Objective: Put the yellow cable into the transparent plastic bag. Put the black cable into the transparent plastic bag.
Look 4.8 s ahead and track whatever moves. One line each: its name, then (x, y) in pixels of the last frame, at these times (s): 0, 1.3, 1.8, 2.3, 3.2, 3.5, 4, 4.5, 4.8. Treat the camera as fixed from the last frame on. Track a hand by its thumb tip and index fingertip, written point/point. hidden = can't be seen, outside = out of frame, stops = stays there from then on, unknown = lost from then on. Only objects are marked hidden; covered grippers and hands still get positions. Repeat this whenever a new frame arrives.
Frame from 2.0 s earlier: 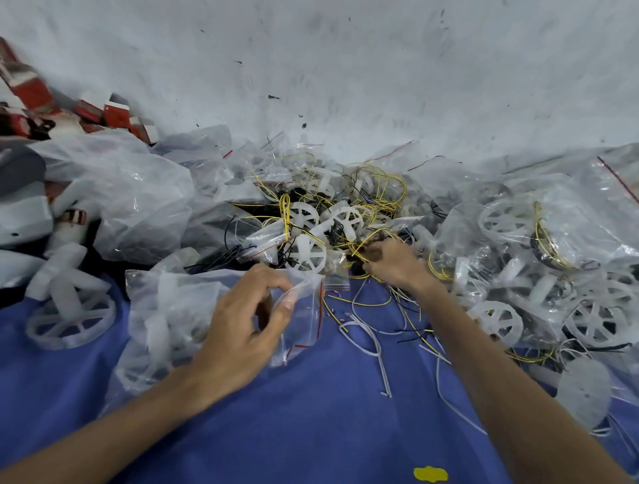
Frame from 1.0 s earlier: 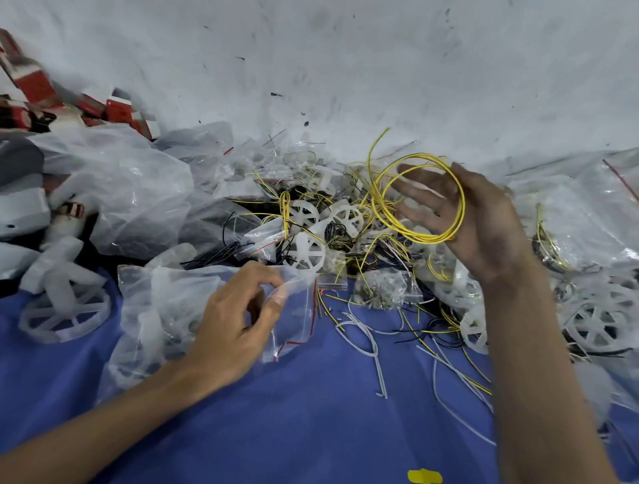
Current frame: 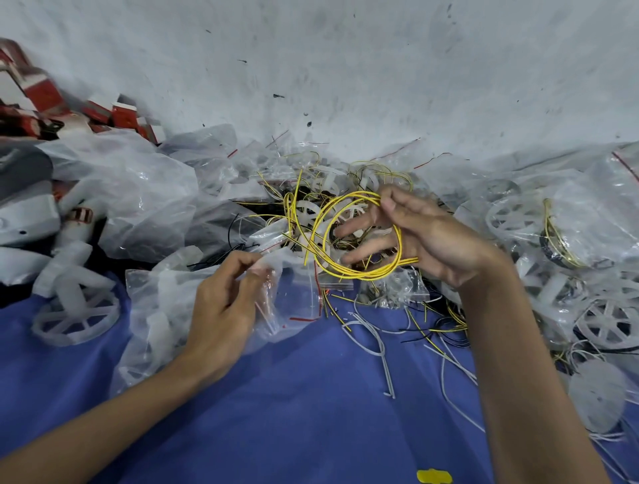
transparent zip bag with parts: (200, 314) (204, 322) (209, 315) (189, 325) (197, 325) stops
large yellow cable coil: (356, 237) hidden hidden hidden (187, 337) (199, 329) stops
left hand: (263, 262)/(272, 274) (299, 290)/(310, 268) (294, 296)/(313, 271) (292, 297)/(309, 277) (285, 275)/(277, 300) (301, 285)/(285, 304) (299, 297)/(284, 312) stops
right hand: (376, 200)/(377, 218) (294, 293)/(276, 291) (295, 273)/(295, 269) (270, 332)/(265, 346) (271, 319)/(263, 323) (318, 302)/(303, 307) (391, 250)/(389, 245) (425, 220)/(413, 251) (392, 260)/(387, 242)

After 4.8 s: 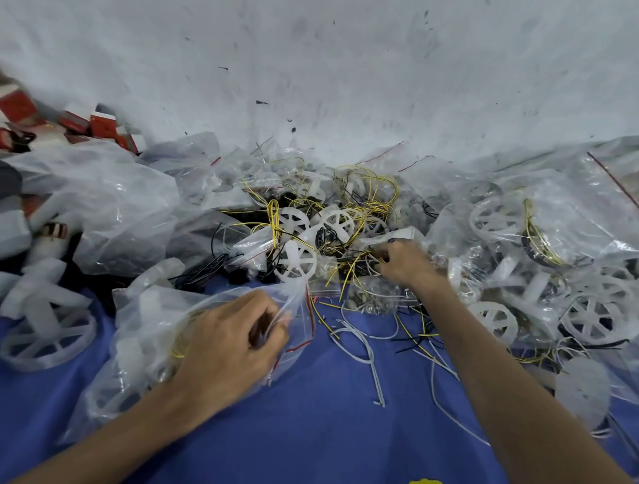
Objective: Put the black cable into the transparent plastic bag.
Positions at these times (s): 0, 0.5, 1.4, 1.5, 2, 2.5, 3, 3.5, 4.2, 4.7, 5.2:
transparent zip bag with parts: (180, 344) (178, 350) (178, 350) (179, 350) (172, 348) (179, 345) (176, 326) (186, 332) (182, 325) (178, 347) (181, 350)
small yellow cable bundle: hidden hidden (394, 231) (366, 250) (321, 317) stops
black cable bundle: hidden (379, 260) (379, 260) (377, 260) (372, 262) (434, 176) (399, 216) (415, 202) (399, 189) (305, 324) (229, 310)
tangled white cable: hidden hidden hidden hidden hidden (388, 237) (389, 270) (375, 294) (356, 330) stops
left hand: (282, 313)/(265, 329) (282, 315)/(270, 327) (283, 313)/(269, 327) (283, 313)/(270, 329) (279, 309)/(264, 327) (269, 293)/(254, 321) (219, 274)/(231, 291) (250, 278)/(246, 303) (222, 260)/(236, 276) (279, 299)/(282, 295) (294, 321)/(300, 306)
right hand: (380, 265)/(374, 247) (394, 265)/(400, 261) (407, 228)/(406, 225) (396, 261)/(379, 252) (369, 250)/(375, 256) (438, 169)/(427, 166) (386, 200)/(373, 194) (395, 180)/(372, 212) (386, 174)/(363, 193) (275, 320)/(266, 337) (284, 341)/(253, 340)

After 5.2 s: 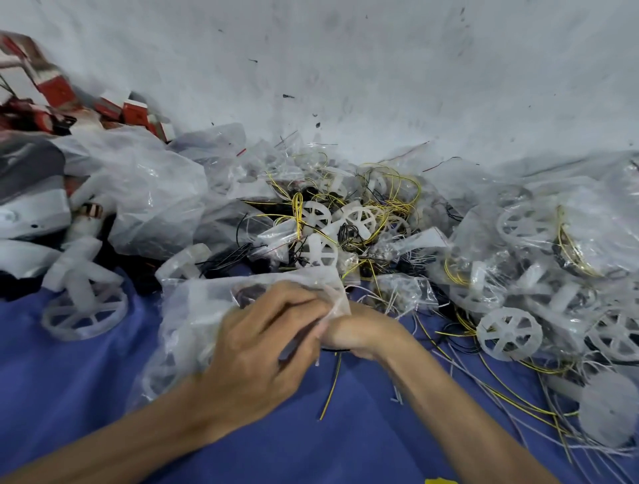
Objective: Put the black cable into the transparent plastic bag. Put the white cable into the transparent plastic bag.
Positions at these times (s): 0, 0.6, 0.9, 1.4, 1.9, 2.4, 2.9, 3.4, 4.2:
transparent zip bag with parts: (215, 329) (206, 330) (209, 321) (204, 326) (243, 329) stops
looped white cable: (384, 346) (384, 346) (384, 346) (384, 346) (384, 346) (372, 340) (441, 296) (417, 305) (461, 262)
tangled white cable: (391, 321) (391, 321) (391, 321) (391, 321) (391, 321) (374, 316) (418, 309) (403, 318) (434, 336)
left hand: (322, 311)/(329, 296) (301, 292)/(303, 286) (297, 289)/(292, 286) (290, 284)/(287, 280) (286, 266)/(285, 270) (284, 272)/(279, 278) stops
right hand: (306, 331)/(279, 327) (291, 329)/(297, 346) (292, 314)/(302, 334) (293, 332)/(288, 342) (385, 261)/(363, 256) (367, 338)/(377, 333) (448, 286)/(441, 282) (420, 296)/(402, 305) (472, 262)/(466, 261)

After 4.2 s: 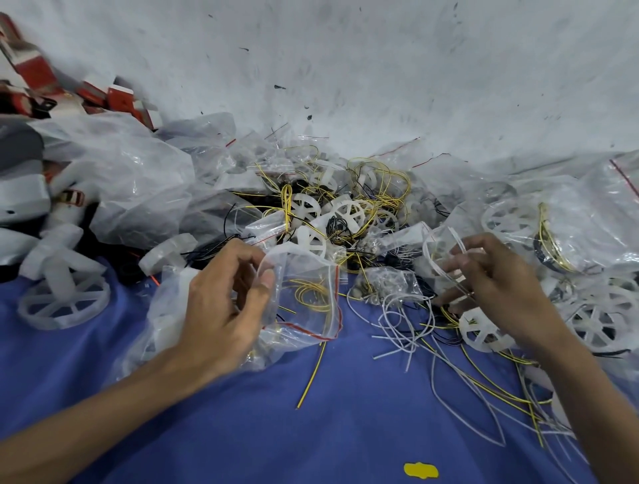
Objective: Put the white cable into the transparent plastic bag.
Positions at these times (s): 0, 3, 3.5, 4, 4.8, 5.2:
transparent zip bag with parts: (225, 319) hidden (243, 272) (314, 256) (285, 271) (220, 316)
large yellow cable coil: hidden hidden (231, 198) (310, 267) (282, 291) (211, 323)
black cable bundle: hidden hidden hidden (294, 278) (254, 292) (195, 308)

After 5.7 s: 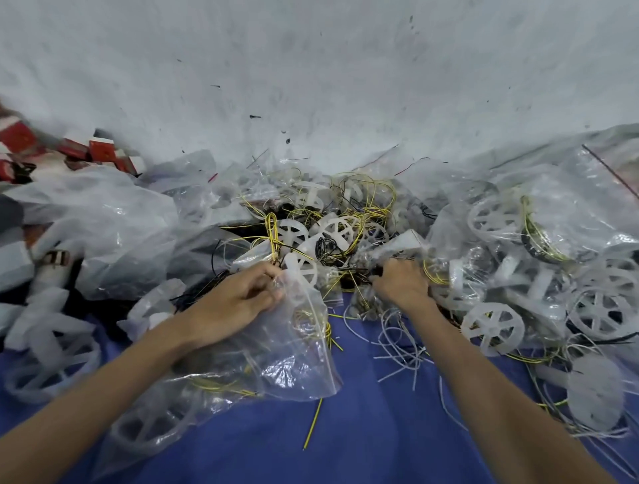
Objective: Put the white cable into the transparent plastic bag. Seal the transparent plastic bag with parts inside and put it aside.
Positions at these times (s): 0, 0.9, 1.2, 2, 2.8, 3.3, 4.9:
transparent zip bag with parts: (230, 369) (223, 371) (216, 374) (226, 354) (306, 276) (348, 247) (415, 259)
large yellow cable coil: (220, 384) (220, 379) (220, 377) (219, 389) (318, 302) (352, 275) (412, 257)
black cable bundle: (205, 364) (197, 363) (195, 364) (186, 368) (304, 307) (340, 288) (414, 244)
looped white cable: hidden hidden hidden hidden (304, 302) (333, 298) hidden
round black part: (377, 271) (357, 252) (298, 358) (214, 381) (344, 318) (358, 311) hidden
left hand: (288, 288)/(294, 286) (277, 290)/(275, 285) (270, 301)/(279, 300) (271, 236)/(264, 255) (258, 168)/(231, 191) (295, 153)/(283, 153) (370, 274)/(374, 254)
right hand: (373, 277)/(382, 273) (356, 234)/(346, 245) (283, 338)/(276, 348) (281, 304)/(274, 323) (388, 191)/(387, 202) (437, 164)/(446, 147) unknown

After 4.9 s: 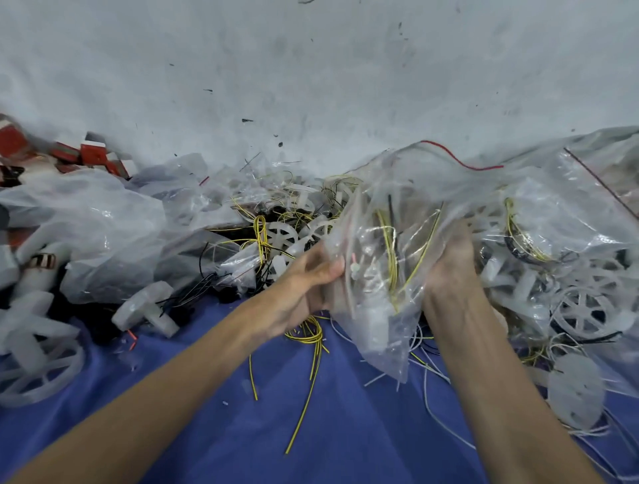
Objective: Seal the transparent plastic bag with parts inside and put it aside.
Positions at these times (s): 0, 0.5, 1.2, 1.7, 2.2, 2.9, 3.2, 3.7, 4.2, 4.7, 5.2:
transparent zip bag with parts: (394, 259) (323, 229) (354, 292) (359, 291) (342, 277) (335, 285) (340, 284) (345, 282) (344, 283) (345, 283) (346, 292)
large yellow cable coil: (391, 257) (326, 237) (368, 305) (366, 307) (343, 295) (338, 293) (339, 294) (345, 302) stops
black cable bundle: (393, 245) (313, 244) (348, 307) (358, 316) (338, 314) (338, 305) (339, 304) (347, 315) stops
looped white cable: hidden hidden hidden (339, 315) (328, 311) (334, 313) (331, 312) (327, 320) (327, 321) (326, 323) (326, 326)
round black part: hidden (337, 254) (340, 325) (352, 344) (353, 329) (350, 316) (355, 315) (358, 336) (355, 337) (357, 342) (358, 343)

